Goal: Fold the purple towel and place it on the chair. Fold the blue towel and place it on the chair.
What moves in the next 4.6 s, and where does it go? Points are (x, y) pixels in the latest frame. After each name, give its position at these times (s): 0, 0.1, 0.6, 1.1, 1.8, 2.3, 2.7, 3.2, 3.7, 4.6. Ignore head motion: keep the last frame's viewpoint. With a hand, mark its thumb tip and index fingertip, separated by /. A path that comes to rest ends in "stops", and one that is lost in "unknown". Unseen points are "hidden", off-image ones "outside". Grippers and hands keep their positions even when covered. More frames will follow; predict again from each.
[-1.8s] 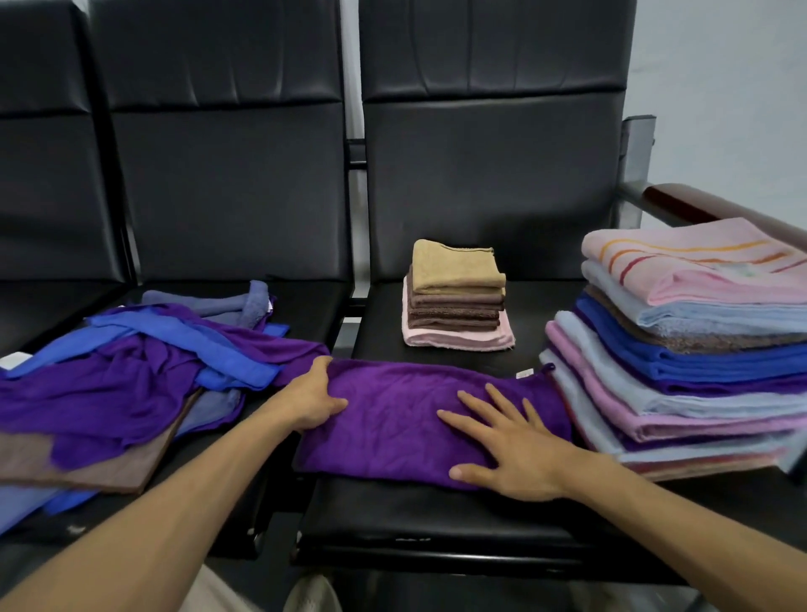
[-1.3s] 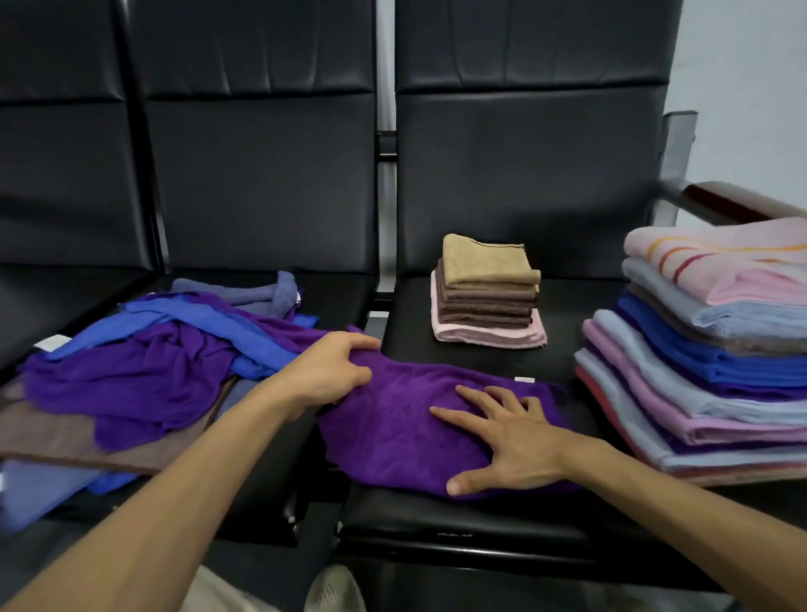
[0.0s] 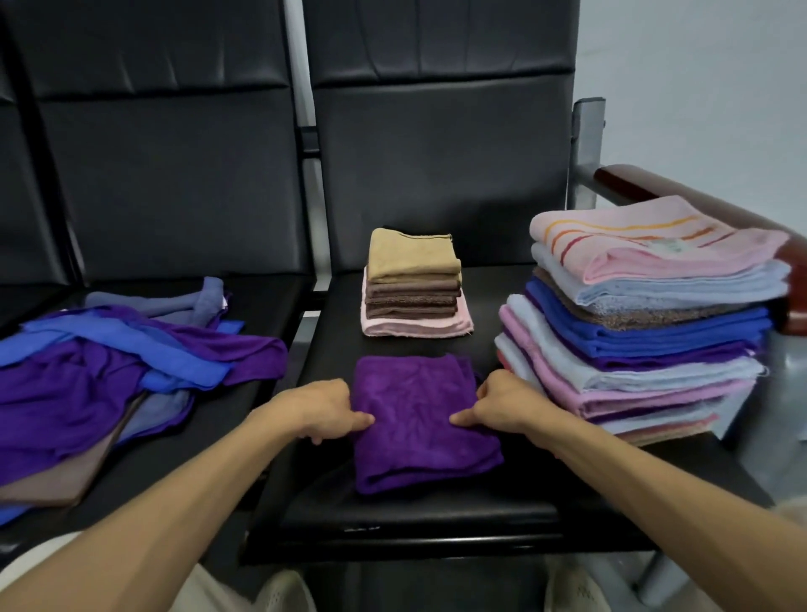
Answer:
purple towel: (416, 423) (417, 423) (403, 330) (413, 219) (422, 248) (412, 249) stops
blue towel: (126, 341) (126, 341) (126, 341) (126, 341) (126, 341) (126, 341) (97, 321) (276, 308) (407, 367) (386, 363)
left hand: (374, 418)/(343, 429) (371, 417)/(352, 422) (347, 305)/(367, 287) (377, 238)/(376, 203) (271, 297)/(286, 275) (98, 369)/(114, 346) (80, 353)/(90, 331) (246, 289)/(233, 238) (396, 356)/(397, 340) (264, 268)/(280, 274)
right hand: (444, 416)/(483, 409) (441, 414)/(465, 412) (440, 302)/(432, 273) (439, 226)/(447, 198) (351, 262)/(343, 242) (156, 366)/(190, 349) (158, 307)/(147, 303) (281, 226)/(252, 231) (471, 279)/(452, 273) (460, 321)/(450, 315)

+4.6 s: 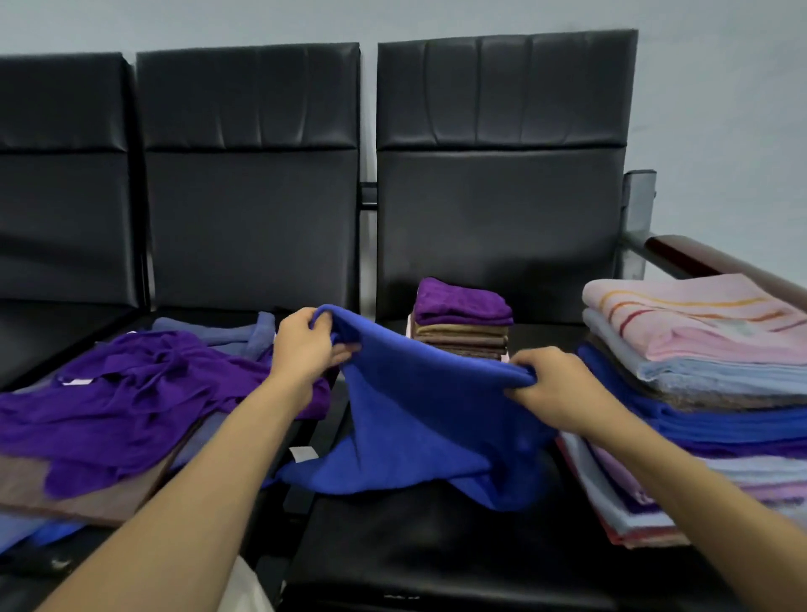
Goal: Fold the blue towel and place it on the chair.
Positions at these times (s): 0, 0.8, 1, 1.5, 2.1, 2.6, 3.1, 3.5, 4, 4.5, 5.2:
blue towel: (429, 416) (446, 508) (443, 513) (429, 501) (436, 485) (421, 479) (427, 484) (415, 489) (387, 476) (415, 480) (442, 489)
left hand: (326, 314)/(340, 321) (330, 459)/(328, 467) (338, 447)/(341, 450) (341, 432)/(347, 434) (346, 418)/(330, 404) (309, 488)/(336, 421) (340, 461)/(356, 427) (308, 480)/(324, 443) (255, 422)/(270, 372) (359, 399)/(376, 354) (440, 428)/(448, 413)
right hand: (510, 383)/(500, 375) (521, 501)/(558, 507) (514, 463)/(531, 479) (475, 453)/(486, 460) (543, 437)/(533, 420) (439, 519)/(430, 455) (456, 539)/(440, 462) (436, 543)/(418, 462) (468, 468)/(472, 425) (493, 450)/(493, 438) (506, 450)/(525, 467)

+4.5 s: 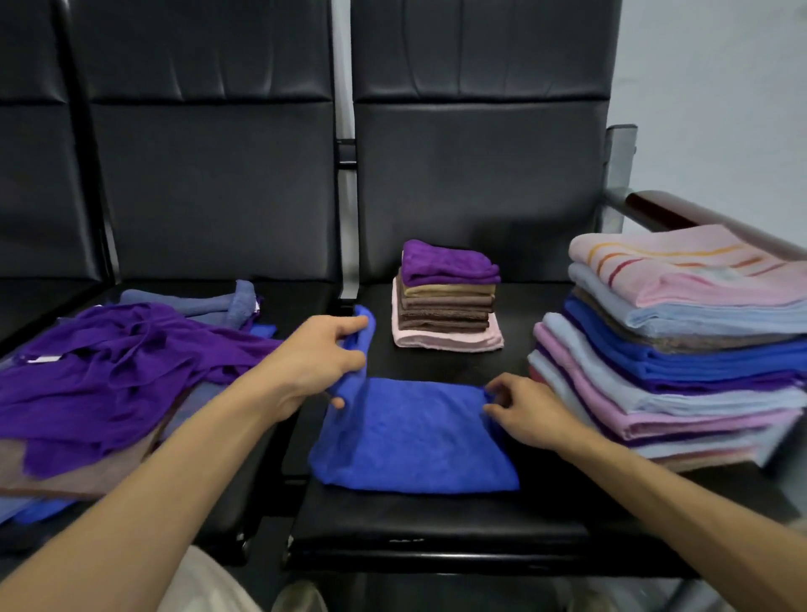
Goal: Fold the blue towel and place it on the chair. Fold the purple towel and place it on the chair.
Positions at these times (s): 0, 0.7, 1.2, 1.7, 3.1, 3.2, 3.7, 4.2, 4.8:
blue towel: (410, 435) (441, 441) (430, 422) (435, 307) (444, 258) stops
purple towel: (88, 385) (88, 385) (88, 385) (88, 385) (88, 385) (88, 385) (141, 358) (337, 388) (423, 444)
left hand: (355, 358)/(369, 314) (435, 384)/(441, 370) (384, 404)/(373, 401) (370, 292)/(397, 269) (97, 349)/(125, 339) (68, 352)/(97, 342) (43, 367)/(47, 333) (321, 298)/(325, 284) (426, 317)/(438, 324)
right hand: (484, 403)/(483, 391) (497, 401)/(515, 416) (470, 396)/(485, 396) (473, 278)/(499, 238) (240, 356)/(245, 353) (191, 358)/(205, 352) (142, 307)/(137, 309) (325, 265)/(307, 265) (516, 425)/(511, 398)

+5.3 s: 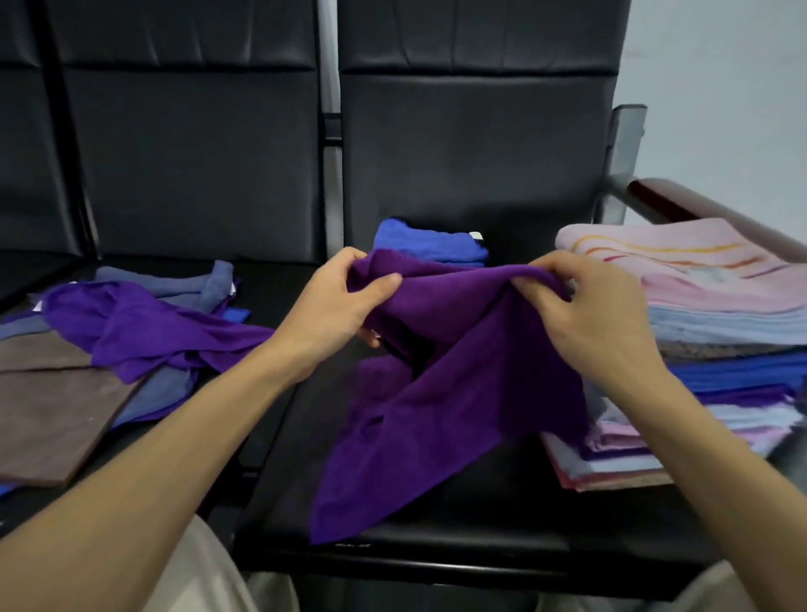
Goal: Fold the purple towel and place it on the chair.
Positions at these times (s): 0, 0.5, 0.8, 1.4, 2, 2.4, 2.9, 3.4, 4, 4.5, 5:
purple towel: (454, 372) (457, 356) (439, 364) (434, 271) (426, 454) (407, 429) (404, 421) (397, 427) (405, 423) (406, 432) (411, 430)
left hand: (395, 277)/(385, 277) (343, 230)/(349, 259) (314, 259)/(311, 286) (296, 181)/(322, 199) (334, 389)/(317, 406) (325, 341)/(320, 362) (307, 381)/(298, 368) (256, 380)/(278, 344) (401, 456)/(438, 417) (414, 439)/(442, 415) (422, 445)/(437, 403)
right hand: (513, 273)/(513, 285) (487, 367)/(521, 350) (491, 368)/(507, 368) (564, 273)/(534, 237) (492, 481)/(510, 476) (466, 383)/(474, 380) (467, 396)/(475, 373) (458, 382)/(484, 413) (486, 368)/(487, 344) (485, 411)/(495, 418) (479, 428)/(496, 401)

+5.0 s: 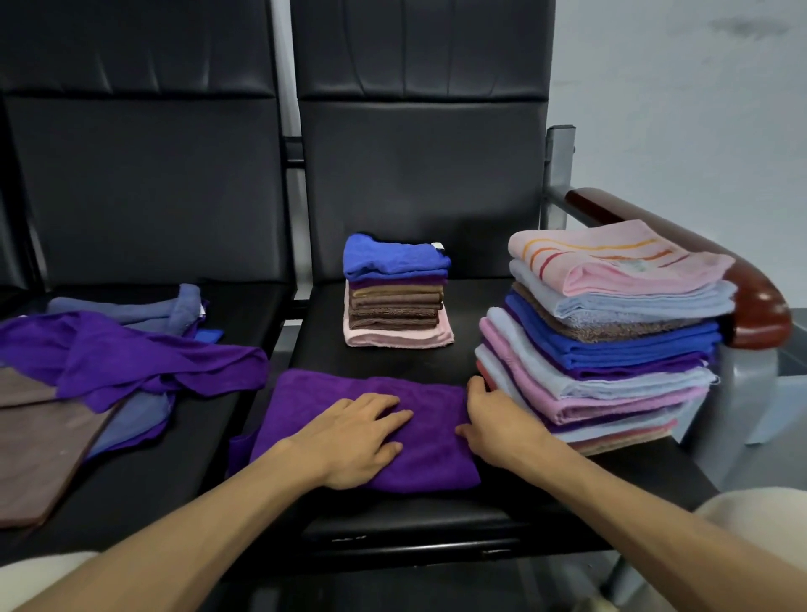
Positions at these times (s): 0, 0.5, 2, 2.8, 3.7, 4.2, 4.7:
purple towel: (391, 435) (393, 444) (360, 448) (373, 447) (387, 221) (390, 251) (395, 247)
left hand: (405, 441)/(415, 401) (315, 397)/(332, 380) (339, 360)/(359, 328) (329, 398)/(315, 386) (348, 201)/(335, 209) (358, 248)/(340, 238) (102, 315)/(118, 303)
right hand: (455, 420)/(468, 394) (468, 471)/(470, 436) (409, 385)/(398, 366) (424, 417)/(468, 445) (432, 205)/(438, 195) (426, 254)/(444, 236) (254, 308)/(260, 309)

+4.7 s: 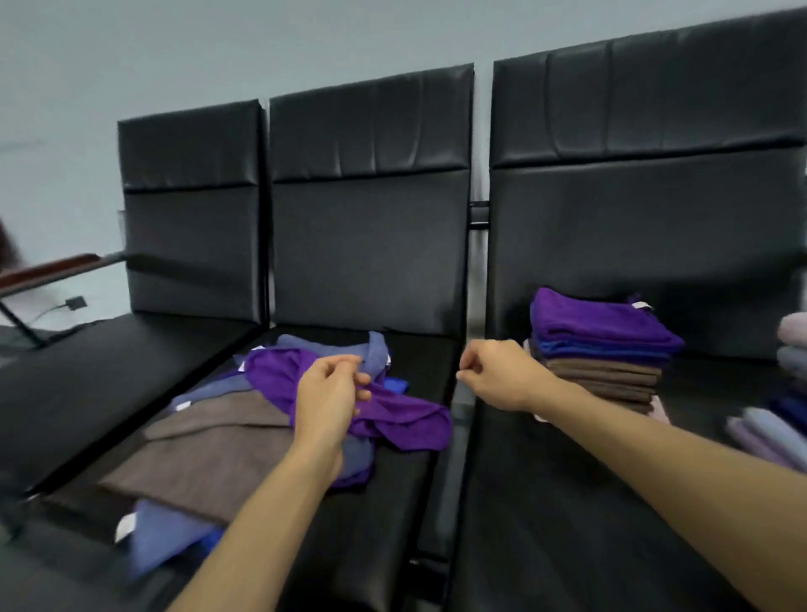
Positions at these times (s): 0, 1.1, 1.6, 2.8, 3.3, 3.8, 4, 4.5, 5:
purple towel: (366, 404) (471, 410) (637, 478) (631, 426) (600, 421) (660, 391) (635, 493) (594, 578) (595, 575)
left hand: (346, 366)/(360, 358) (476, 384)/(463, 361) (534, 336)/(541, 353) (473, 317)/(490, 327) (469, 321)/(472, 341) (470, 291)/(492, 296) (478, 334)/(485, 355) (473, 438)/(474, 455) (483, 456)/(472, 448)
right hand: (458, 371)/(460, 372) (491, 313)/(483, 328) (709, 507)/(726, 476) outside (737, 366)/(724, 364) outside (770, 455)/(758, 453) (701, 528)/(712, 528) (751, 542)/(714, 496)

